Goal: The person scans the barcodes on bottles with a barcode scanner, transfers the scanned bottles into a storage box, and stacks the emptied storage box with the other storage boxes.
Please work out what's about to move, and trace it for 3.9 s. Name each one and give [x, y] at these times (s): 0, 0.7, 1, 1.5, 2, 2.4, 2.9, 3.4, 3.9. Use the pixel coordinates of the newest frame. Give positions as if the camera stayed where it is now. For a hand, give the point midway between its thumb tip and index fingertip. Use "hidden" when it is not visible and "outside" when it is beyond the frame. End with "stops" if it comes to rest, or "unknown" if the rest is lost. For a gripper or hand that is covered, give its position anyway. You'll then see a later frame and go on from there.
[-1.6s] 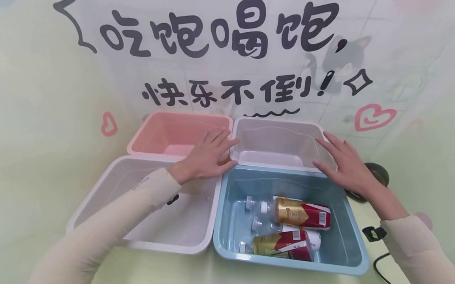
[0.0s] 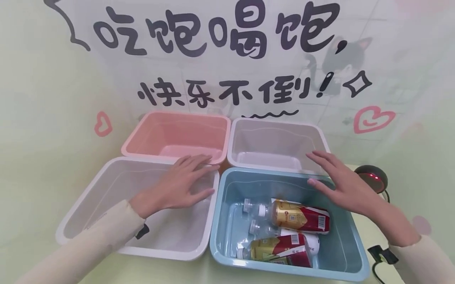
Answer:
amber tea bottle with red and gold label: [297, 215] [297, 215] [297, 215] [297, 215] [297, 215] [297, 215] [295, 215] [295, 213] [291, 196]
right hand: [301, 169] [285, 192] [278, 195] [271, 200] [265, 203] [265, 211] [271, 213] [271, 212] [270, 195]

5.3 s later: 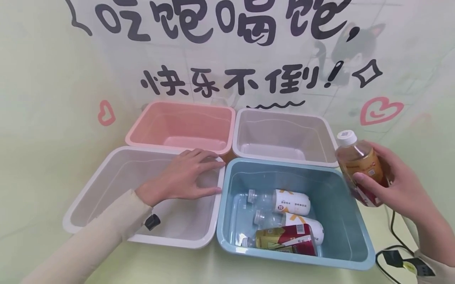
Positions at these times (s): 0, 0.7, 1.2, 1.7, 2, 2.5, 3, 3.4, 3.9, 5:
amber tea bottle with red and gold label: [361, 170] [372, 177] [372, 179] [376, 179] [376, 179] [373, 180] [375, 181] [376, 181] [380, 181] [383, 181]
right hand: [350, 162] [367, 168] [365, 172] [370, 171] [371, 171] [366, 171] [368, 171] [373, 168] [377, 169] [381, 168]

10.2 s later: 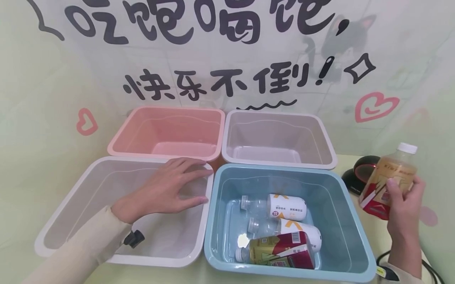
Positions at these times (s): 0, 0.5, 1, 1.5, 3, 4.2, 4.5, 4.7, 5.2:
amber tea bottle with red and gold label: [388, 182] [387, 183] [387, 183] [383, 182] [373, 181] [386, 181] [388, 181] [387, 180] [379, 167]
right hand: [389, 175] [381, 174] [382, 173] [382, 173] [367, 175] [385, 174] [387, 174] [386, 174] [379, 160]

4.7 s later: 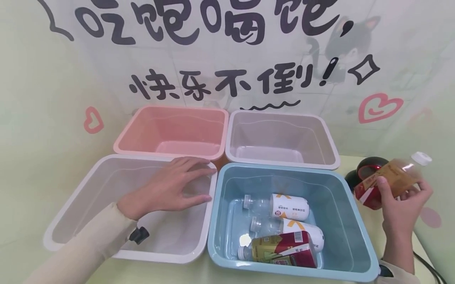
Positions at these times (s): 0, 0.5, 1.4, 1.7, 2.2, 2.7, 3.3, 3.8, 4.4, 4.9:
amber tea bottle with red and gold label: [390, 181] [383, 168] [342, 139] [326, 132] [304, 128] [285, 130] [277, 134] [268, 158] stops
right hand: [390, 175] [383, 162] [335, 128] [317, 125] [294, 128] [277, 132] [270, 129] [270, 133] [265, 146] [262, 158]

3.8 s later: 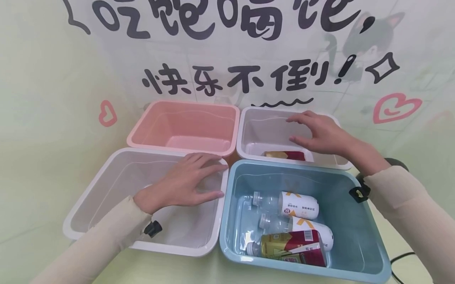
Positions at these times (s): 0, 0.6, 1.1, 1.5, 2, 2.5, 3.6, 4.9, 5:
right hand: [283, 131] [278, 144] [275, 156] [269, 171] [263, 189] [266, 201] [265, 201] [259, 201] [258, 202]

